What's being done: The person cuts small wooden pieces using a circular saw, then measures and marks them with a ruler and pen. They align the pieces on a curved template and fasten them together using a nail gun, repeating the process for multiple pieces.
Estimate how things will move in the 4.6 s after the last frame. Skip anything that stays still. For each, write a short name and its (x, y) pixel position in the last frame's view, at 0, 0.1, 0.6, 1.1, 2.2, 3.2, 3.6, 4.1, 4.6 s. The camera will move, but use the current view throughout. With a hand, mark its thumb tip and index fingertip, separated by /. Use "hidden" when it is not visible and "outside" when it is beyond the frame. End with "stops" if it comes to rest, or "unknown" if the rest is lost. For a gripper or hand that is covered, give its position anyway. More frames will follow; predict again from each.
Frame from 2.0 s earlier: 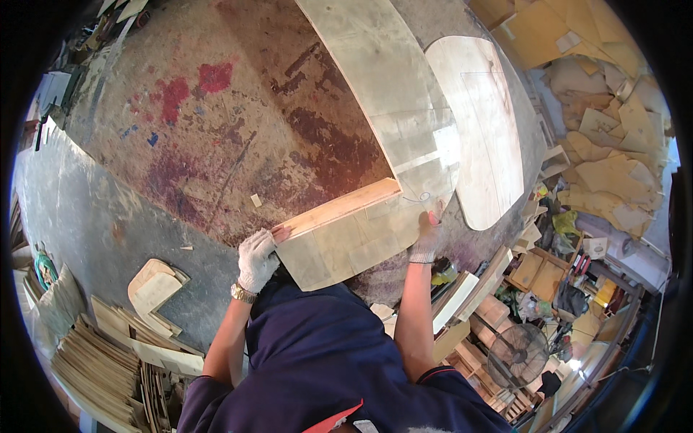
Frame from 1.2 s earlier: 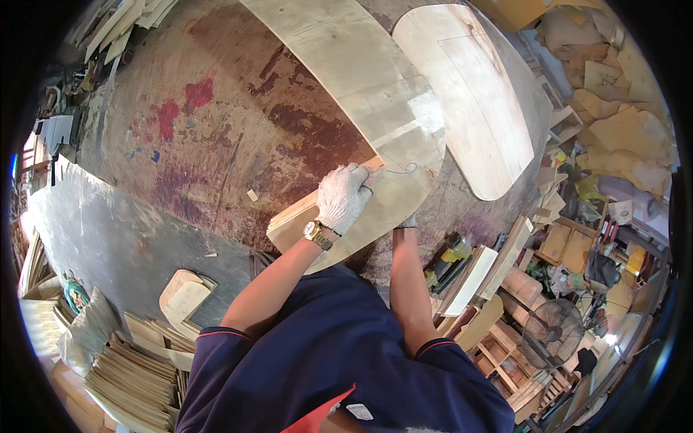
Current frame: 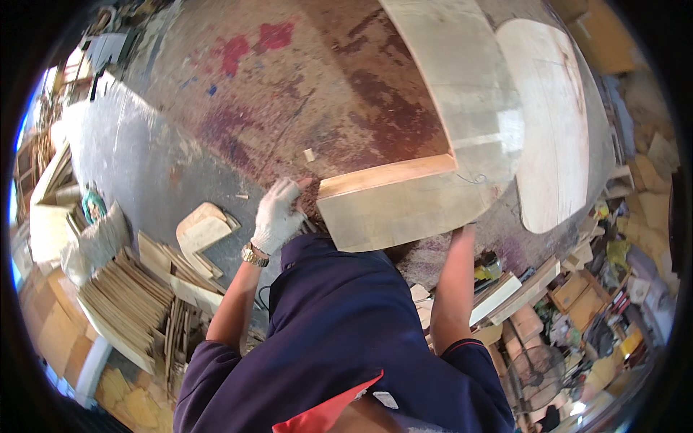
L-shaped curved plywood frame: (474, 130) (473, 132) (449, 137) (458, 135) (481, 133) (473, 132) (474, 133) (477, 131) (485, 124)
rectangular orange wooden slat: (383, 174) (386, 173) (388, 177) (389, 176) (403, 189) (415, 217) (416, 218) (413, 205) (405, 175)
left hand: (302, 204)/(312, 177) (309, 214)/(318, 185) (330, 211)/(335, 192) (321, 210)/(331, 193) (322, 212)/(326, 202) (340, 243)/(332, 222) (338, 246)/(334, 226) (339, 228)/(334, 216) (333, 215)/(328, 208)

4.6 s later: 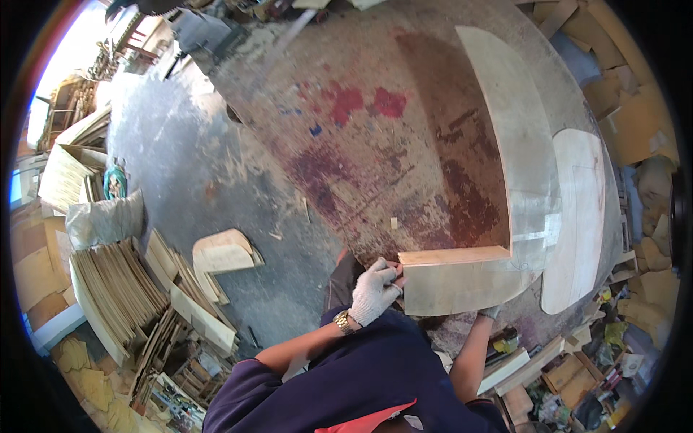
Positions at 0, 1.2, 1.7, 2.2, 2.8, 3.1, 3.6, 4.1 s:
L-shaped curved plywood frame: (533, 222) (529, 238) stops
long steel ruler: (287, 38) (387, 190) (380, 253) (359, 248) (364, 261) (366, 264) (361, 267) (361, 267)
left hand: (402, 281)/(399, 273) (390, 321)/(381, 319) (389, 290)/(378, 258) (334, 252)/(308, 248) (330, 259)/(309, 261) (334, 262)/(315, 269) (341, 265)/(319, 274) (343, 270)/(319, 277)
right hand: (506, 285)/(498, 274) (394, 261)/(386, 249) (428, 375)/(435, 370) (485, 285)/(514, 280) (467, 264)/(502, 258) (468, 268)/(504, 260) (473, 268)/(504, 260) (475, 268)/(506, 260)

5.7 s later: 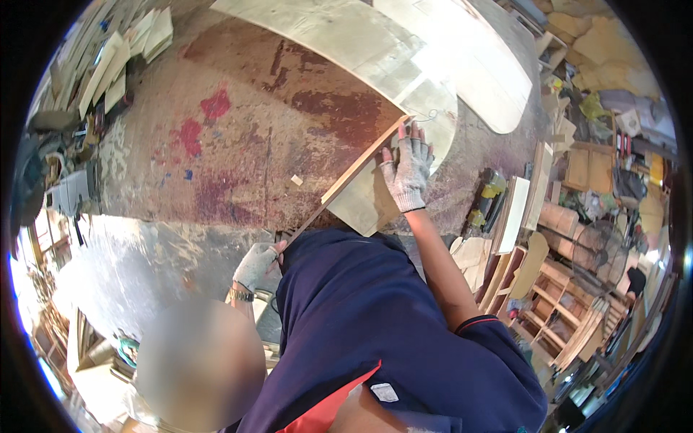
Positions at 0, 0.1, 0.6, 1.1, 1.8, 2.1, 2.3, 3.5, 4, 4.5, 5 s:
rectangular orange wooden slat: (363, 158) (363, 158) hidden hidden hidden hidden hidden hidden hidden (375, 158) (384, 169)
long steel ruler: (301, 227) (301, 224) (305, 217) (296, 217) (276, 212) (284, 212) (276, 214) (267, 194) (191, 181) (177, 183) (178, 199)
left hand: (283, 242)/(279, 264) (282, 240)/(278, 262) (278, 236)/(275, 258) (272, 242)/(269, 263) (270, 250)/(276, 267) (290, 253)/(297, 268) (296, 256)/(305, 268) (275, 234)/(281, 238) (189, 182)/(191, 190) (171, 169)/(165, 166) (205, 131)/(201, 127)
right hand: (385, 150)/(402, 122) (384, 149)/(401, 121) (380, 148)/(398, 120) (423, 158)/(446, 144) (434, 168)/(451, 160) (426, 173)/(443, 161) (419, 178)/(436, 163) (416, 175)/(432, 161) (416, 180)/(434, 165) (414, 193)/(420, 182) (412, 203)/(427, 190)

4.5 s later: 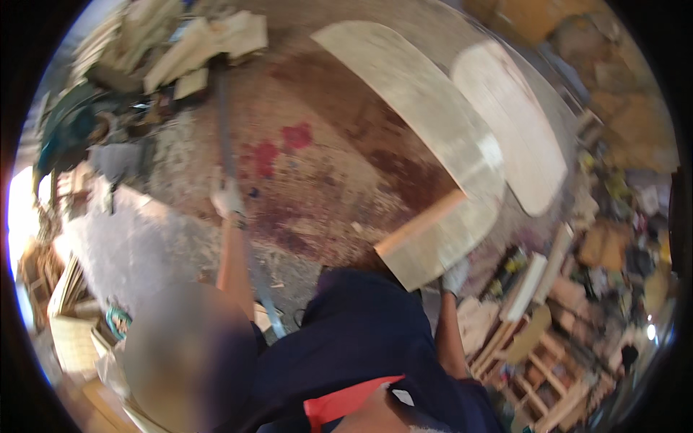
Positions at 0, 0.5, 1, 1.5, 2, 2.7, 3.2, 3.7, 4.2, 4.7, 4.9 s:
long steel ruler: (233, 195) (244, 239) stops
yellow nail gun: (505, 276) (505, 276) (505, 276) (508, 260) (529, 245) (502, 214) (503, 212) (491, 221) (481, 229) (478, 230) (476, 230)
left hand: (230, 180)/(224, 174) (279, 158)/(275, 152) (389, 259)/(386, 251) (384, 253)/(381, 249) (383, 256)/(379, 251) (385, 262)/(380, 258) (385, 261)/(379, 258) (388, 260)/(382, 257) (386, 260)/(381, 256) (386, 259)/(381, 251) (383, 259)/(378, 257)
right hand: (445, 257)/(452, 248) (442, 265)/(457, 257) (458, 260)/(471, 252) (499, 265)/(520, 261) (527, 255)/(535, 243) (500, 230)/(506, 215) (499, 230)/(503, 215) (492, 236)/(495, 224) (479, 247)/(485, 232) (475, 249)/(485, 233) (473, 251)/(482, 235)

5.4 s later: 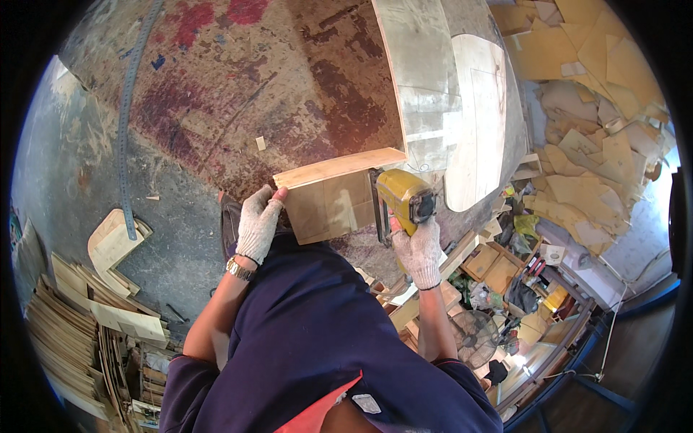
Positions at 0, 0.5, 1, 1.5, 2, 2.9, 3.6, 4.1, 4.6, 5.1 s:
L-shaped curved plywood frame: (429, 130) (429, 128) (427, 129) (427, 127) (426, 129) (428, 129) (429, 129) (430, 129) (441, 144) (449, 161)
rectangular orange wooden slat: (340, 166) (338, 166) (338, 166) (337, 166) (336, 166) (334, 168) (360, 161) (356, 161) (365, 165) hidden
yellow nail gun: (402, 200) (390, 203) (386, 203) (371, 207) (356, 212) (330, 219) (427, 196) (423, 194) (438, 236) (401, 232)
left hand: (284, 187)/(275, 208) (284, 195)/(283, 187) (284, 192)/(283, 188) (285, 192)/(285, 188) (286, 192)/(284, 189) (300, 233)/(289, 224) (336, 193)/(337, 163) (335, 193)/(330, 175) (333, 168)/(330, 157) (277, 196)/(271, 198)
right hand: (392, 219)/(406, 207) (383, 226)/(393, 212) (377, 226)/(386, 214) (365, 231)/(374, 219) (344, 237)/(362, 225) (324, 249)/(337, 233) (415, 212)/(427, 200) (413, 210)/(427, 197) (431, 235)/(450, 231) (380, 230)/(406, 222)

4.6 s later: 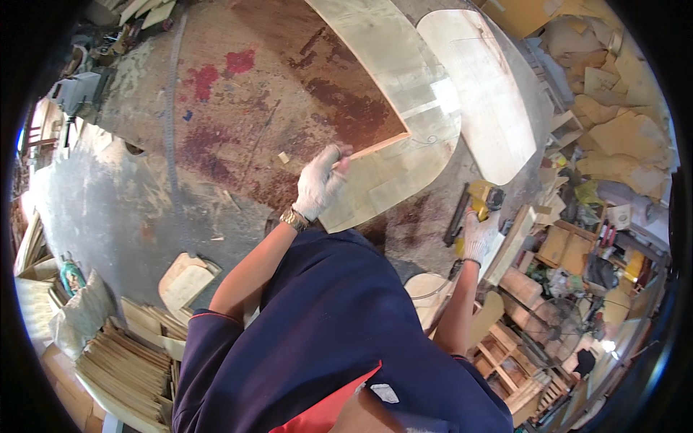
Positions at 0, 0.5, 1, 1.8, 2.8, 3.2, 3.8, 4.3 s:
L-shaped curved plywood frame: (424, 106) (442, 120) (402, 127) (384, 77) (385, 70) stops
long steel ruler: (170, 124) (170, 124) (170, 124) (170, 124) (170, 112) (158, 108) (181, 31) (188, 18)
yellow nail gun: (476, 208) (447, 219) (454, 221) stops
left hand: (344, 161)/(342, 153) (309, 200)/(307, 206) (228, 189)/(240, 189) (211, 96)/(213, 93) (192, 180)/(190, 179) (172, 176)/(177, 181) (178, 68)/(179, 71) (167, 5)/outside
right hand: (472, 210)/(490, 202) (427, 223)/(450, 208) (389, 159)/(386, 162) (362, 136)/(367, 137) (322, 234)/(345, 230) (289, 276)/(295, 276) (295, 217)/(290, 218) (268, 224)/(264, 228)

